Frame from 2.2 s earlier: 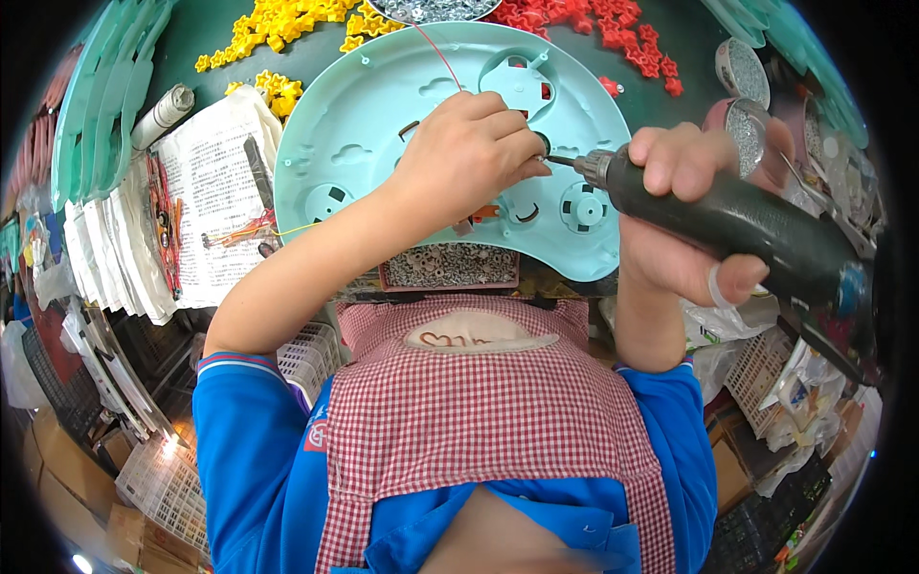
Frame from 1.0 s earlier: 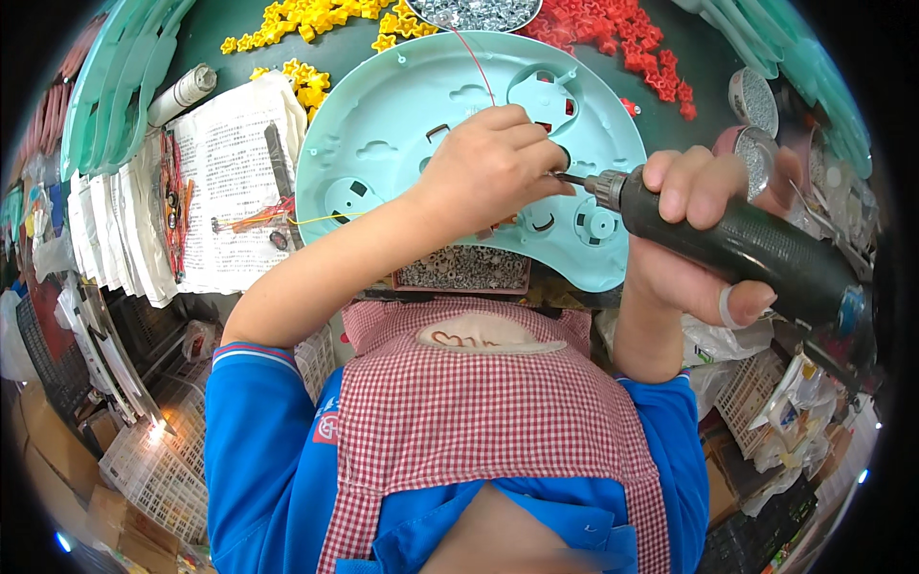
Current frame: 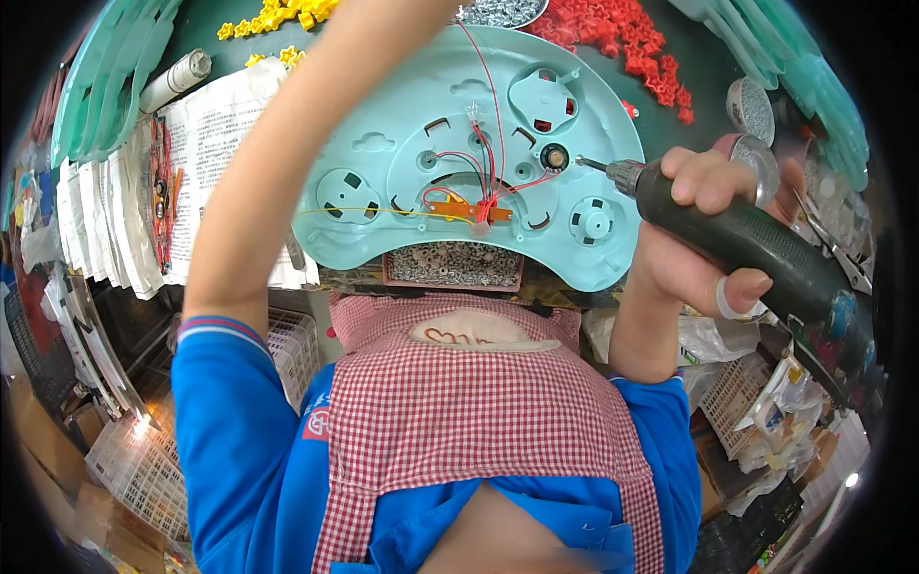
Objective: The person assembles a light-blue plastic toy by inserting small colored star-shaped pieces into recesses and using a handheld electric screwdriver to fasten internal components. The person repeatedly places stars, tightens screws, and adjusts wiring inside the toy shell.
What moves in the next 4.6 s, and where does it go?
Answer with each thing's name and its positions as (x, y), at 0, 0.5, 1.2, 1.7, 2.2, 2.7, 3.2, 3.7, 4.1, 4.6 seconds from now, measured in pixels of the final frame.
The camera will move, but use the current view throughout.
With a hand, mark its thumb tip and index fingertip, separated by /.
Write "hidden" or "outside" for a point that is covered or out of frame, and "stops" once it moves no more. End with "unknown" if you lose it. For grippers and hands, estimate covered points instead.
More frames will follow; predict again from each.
black electric screwdriver: (740, 237) (732, 222) (730, 240) (725, 245) (697, 190) (780, 249) (754, 203) stops
thin red wire: (492, 89) (492, 89) (492, 89) (492, 89) (492, 89) (500, 180) (483, 169) (508, 150) (413, 113) (410, 137)
thin yellow wire: (359, 210) (359, 210) (359, 210) (359, 210) (359, 210) (359, 210) (359, 210) (359, 210) (334, 149) (352, 192)
left hand: (446, 5)/(450, 3) outside (541, 182)/(550, 176) (535, 181)/(555, 168) (490, 159)/(496, 150) (474, 147)/(490, 142) (463, 178)/(475, 144) (493, 192)/(488, 170) (298, 169)/(298, 157) (285, 177)/(288, 159)
right hand: (757, 345)/(792, 156) (718, 258)/(738, 115) (746, 360)/(777, 126) (743, 357)/(770, 136) (651, 217)/(665, 72) (806, 270)/(819, 192) (493, 198)/(487, 168) (518, 125)/(491, 115) (488, 147)/(464, 133) (471, 154)/(449, 150)

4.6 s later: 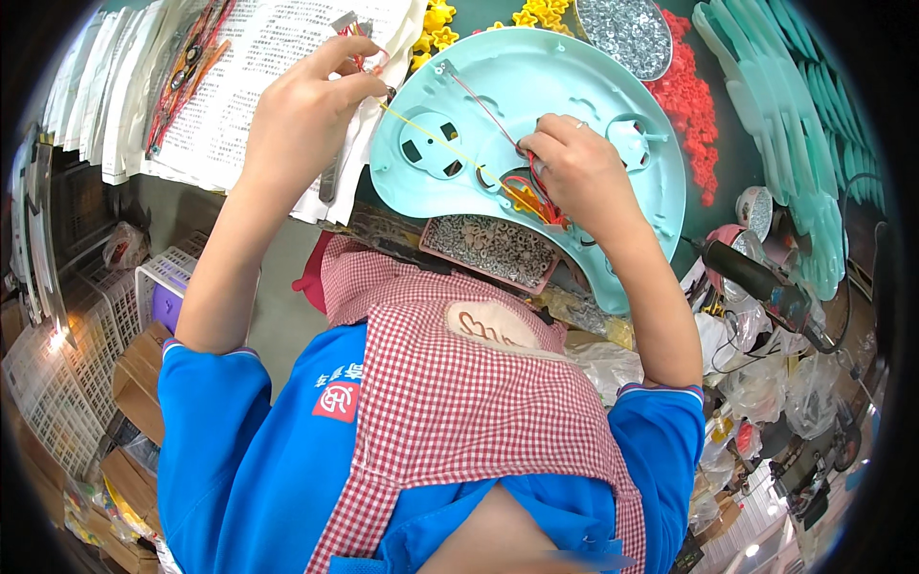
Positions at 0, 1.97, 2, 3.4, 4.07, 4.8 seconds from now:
light-blue toy shell without wiring: hidden hidden hidden (773, 91) (539, 150) (535, 151)
yellow plastic star: hidden hidden hidden hidden outside (515, 198)
thin red wire: (491, 115) (571, 171) (571, 171) hidden hidden hidden
thin yellow wire: (438, 141) (524, 164) (524, 164) hidden hidden hidden
left hand: (362, 94)/(378, 77) (516, 222)/(525, 148) (517, 224)/(528, 151) (433, 0)/outside outside (506, 198)/(519, 189)
right hand: (547, 155)/(531, 144) (601, 198)/(588, 169) (601, 199)/(589, 169) (812, 145)/(813, 137) (575, 280)/(583, 263) (685, 118)/(691, 101)

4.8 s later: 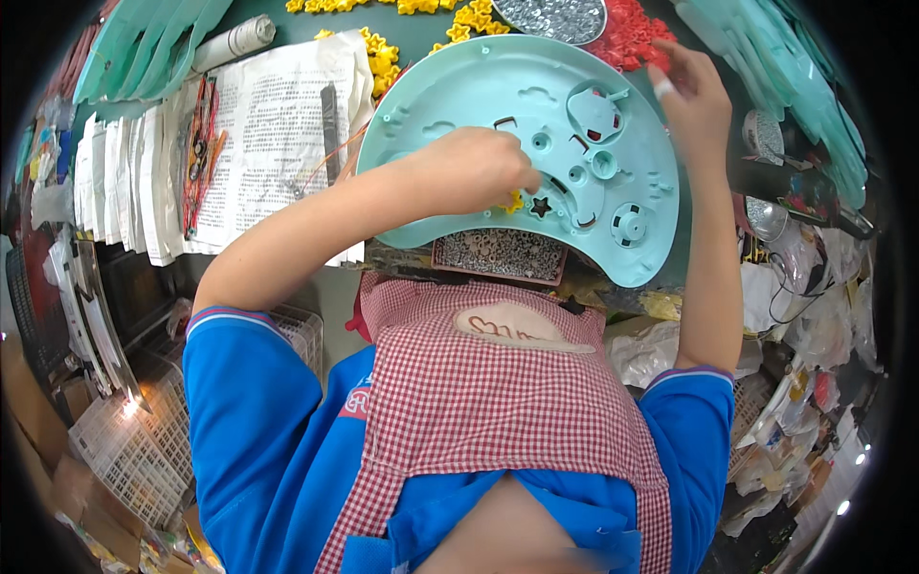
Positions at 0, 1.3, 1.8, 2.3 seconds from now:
left hand: (505, 204)/(514, 191) (478, 261)/(480, 258) (496, 269)/(508, 255) (513, 188)/(518, 183)
right hand: (652, 69)/(650, 49) (525, 264)/(528, 264) (562, 206)/(558, 198) (561, 201)/(558, 195)

